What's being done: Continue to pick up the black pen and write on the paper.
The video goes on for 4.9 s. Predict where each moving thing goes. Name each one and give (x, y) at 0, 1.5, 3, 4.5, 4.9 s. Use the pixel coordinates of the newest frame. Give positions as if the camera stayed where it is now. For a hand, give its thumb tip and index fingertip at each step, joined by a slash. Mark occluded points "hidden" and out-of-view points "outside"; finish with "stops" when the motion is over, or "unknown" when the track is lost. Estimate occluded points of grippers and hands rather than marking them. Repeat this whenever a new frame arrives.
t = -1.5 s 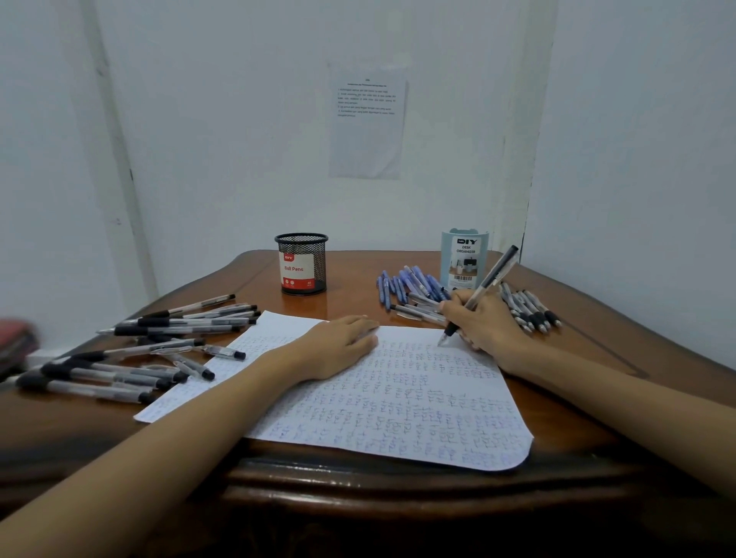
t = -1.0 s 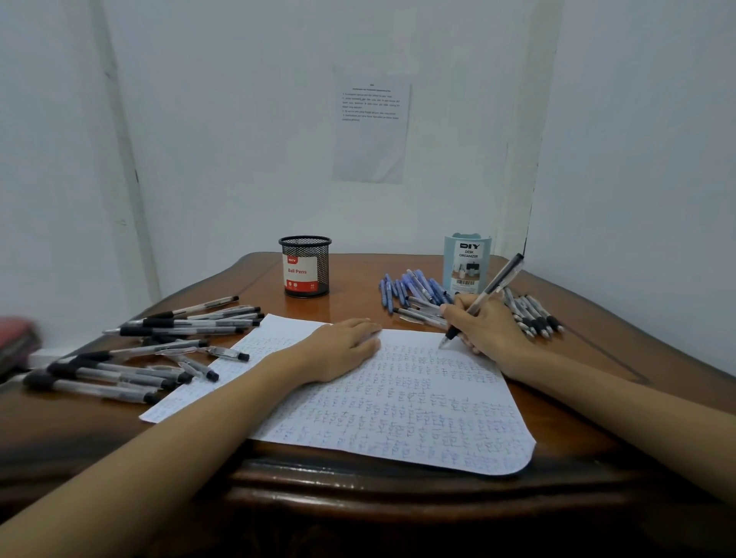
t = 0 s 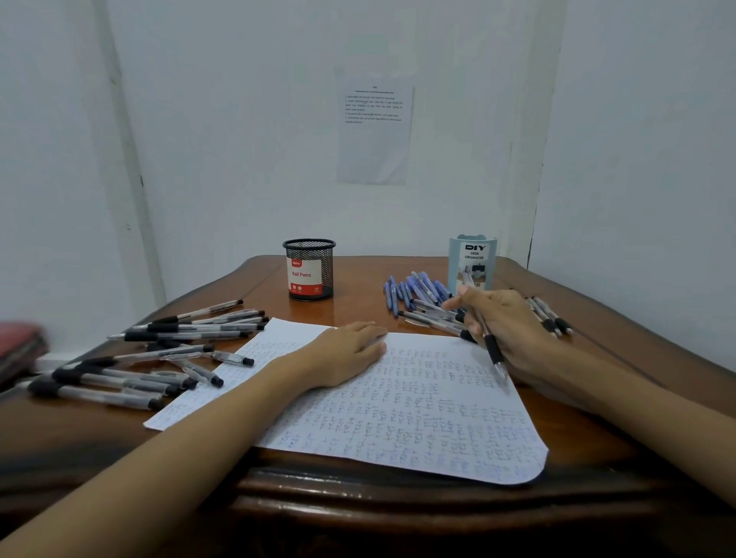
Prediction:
white sheet of paper with handwriting: (362, 399) (362, 399) (362, 399) (362, 399) (324, 412)
clear pen with black grip: hidden hidden (489, 341) (483, 306) (454, 306)
left hand: (387, 342)/(390, 326) (157, 331)/(162, 318) (381, 357)/(389, 338) (371, 360)/(380, 336) (352, 353)/(354, 352)
right hand: (457, 286)/(442, 308) (222, 338)/(223, 326) (447, 300)/(449, 290) (428, 314)/(423, 313) (386, 320)/(410, 341)

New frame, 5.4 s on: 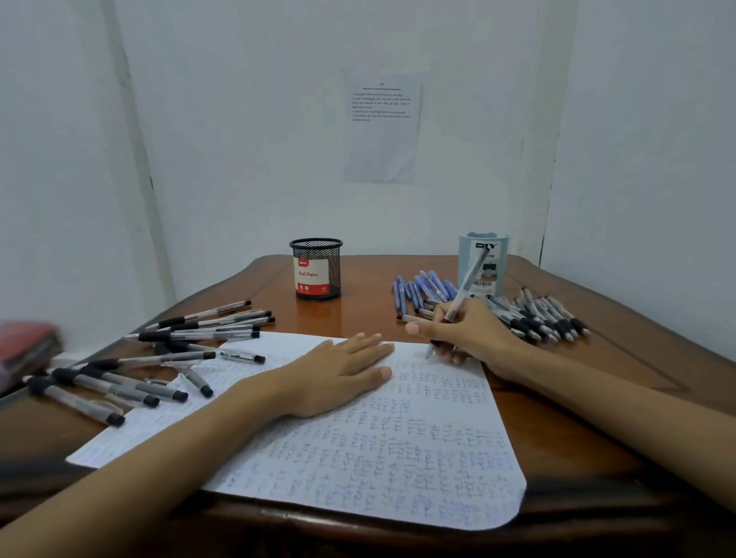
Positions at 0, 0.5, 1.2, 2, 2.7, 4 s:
clear pen with black grip: (459, 299) (451, 302) (455, 300) (456, 297) (470, 285) (464, 339)
right hand: (405, 324)/(434, 335) (409, 328)/(435, 338) (412, 327)/(436, 337) (420, 326)/(441, 335) (420, 306)/(432, 277) (419, 308)/(412, 325)

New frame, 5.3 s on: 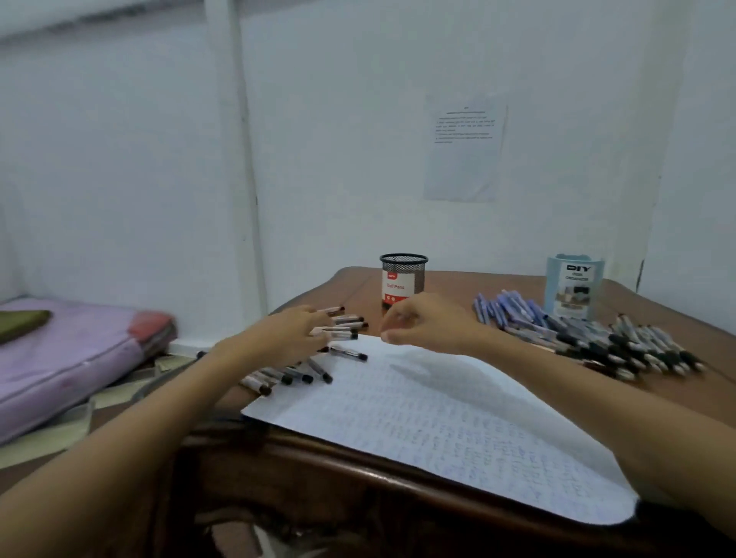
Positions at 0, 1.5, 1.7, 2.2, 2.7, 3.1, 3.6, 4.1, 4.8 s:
clear pen with black grip: (338, 351) (563, 343) (553, 319) (593, 308) (563, 320) (553, 324) (556, 324) (555, 321) (578, 311)
left hand: (335, 331)/(340, 323) (490, 361)/(499, 347) stops
right hand: (379, 332)/(375, 330) (548, 299)/(544, 289) (532, 319)/(544, 273) (568, 304)/(559, 298) (506, 330)/(543, 351) (503, 343)/(534, 356) (503, 341)/(538, 355) (510, 339)/(535, 352) (540, 290)/(544, 340)

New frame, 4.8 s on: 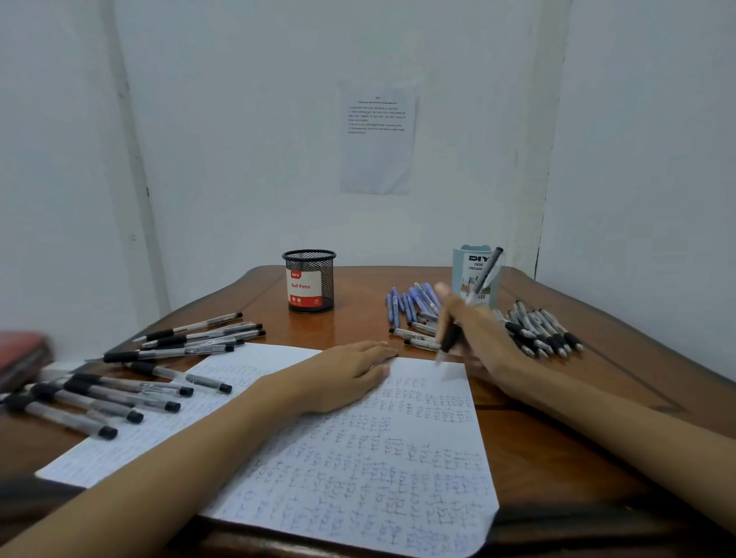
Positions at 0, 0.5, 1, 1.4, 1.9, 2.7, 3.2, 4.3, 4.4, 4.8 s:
clear pen with black grip: (470, 304) (481, 343) (475, 317) (538, 327) hidden hidden hidden hidden hidden hidden
clear pen with black grip: (178, 375) (178, 375) (178, 375) (178, 375) (178, 375) (183, 373) (359, 309) (479, 302) (483, 309) (466, 316)
left hand: (393, 365)/(405, 347) (393, 364)/(406, 345) (393, 363)/(405, 344) (394, 364)/(406, 345) (388, 361)/(404, 340) (124, 368)/(144, 347) (203, 334)/(220, 320) (387, 367)/(396, 345) stops
right hand: (435, 284)/(441, 337) (455, 281)/(435, 302) (450, 301)/(433, 298) (514, 312)/(521, 312) (515, 308)/(505, 308) (193, 387)/(201, 386) (360, 267)/(356, 280) (448, 297)/(475, 294) (452, 300)/(460, 296) (406, 330)/(442, 351)

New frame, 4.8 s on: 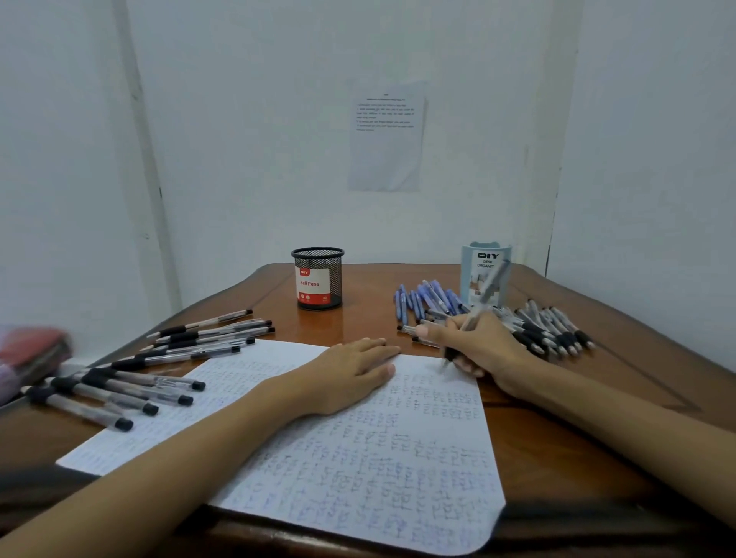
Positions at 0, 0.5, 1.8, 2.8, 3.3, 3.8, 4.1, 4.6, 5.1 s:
clear pen with black grip: (475, 313) (468, 315) (480, 308) (485, 302) (479, 314) (479, 333) (486, 317) (517, 319) hidden
clear pen with black grip: (205, 323) (205, 323) (205, 323) (205, 323) (205, 323) (205, 323) (205, 323) (205, 323) (220, 305)
left hand: (397, 364)/(407, 343) (397, 364)/(407, 343) (398, 364)/(407, 343) (399, 363)/(409, 341) (399, 365)/(408, 342) (399, 365)/(410, 341) (401, 363)/(413, 339) (398, 345)/(409, 337) (214, 288)/(223, 283)
right hand: (414, 327)/(451, 348) (424, 342)/(455, 350) (436, 323)/(454, 340) (436, 294)/(453, 334) (454, 280)/(449, 312) (455, 301)/(449, 321) (461, 298)/(462, 296) (489, 302)/(492, 293) (277, 281)/(263, 274)

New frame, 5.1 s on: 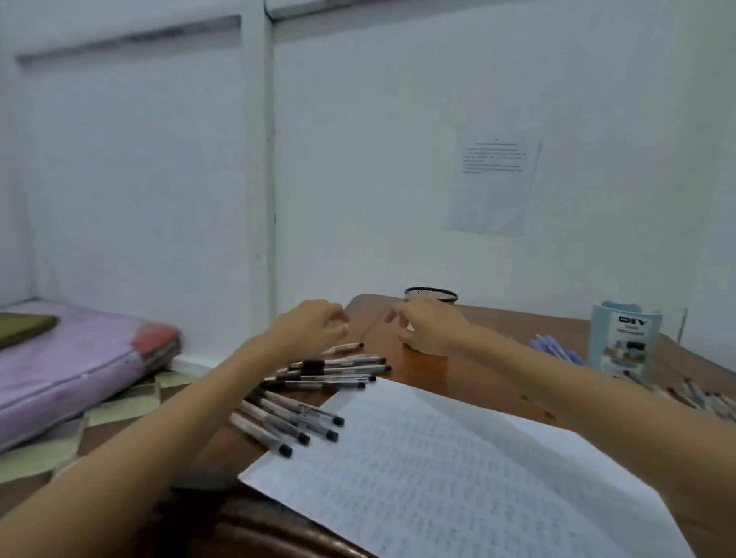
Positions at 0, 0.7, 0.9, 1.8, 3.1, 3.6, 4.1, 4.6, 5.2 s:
clear pen with black grip: (351, 338) (376, 312) (493, 316) (690, 391) (660, 403) (662, 403) (665, 398) (705, 410) (683, 387)
left hand: (345, 322)/(349, 317) (313, 321)/(319, 312) (377, 334)/(386, 327) (556, 437)/(551, 411) (558, 439)/(554, 413) stops
right hand: (400, 321)/(383, 312) (391, 294)/(391, 291) (494, 267)/(494, 272) (623, 369)/(652, 371) (573, 411)/(620, 433) (577, 407)/(622, 430) (577, 401)/(619, 428) (640, 344)/(623, 355) (641, 349)/(621, 380)

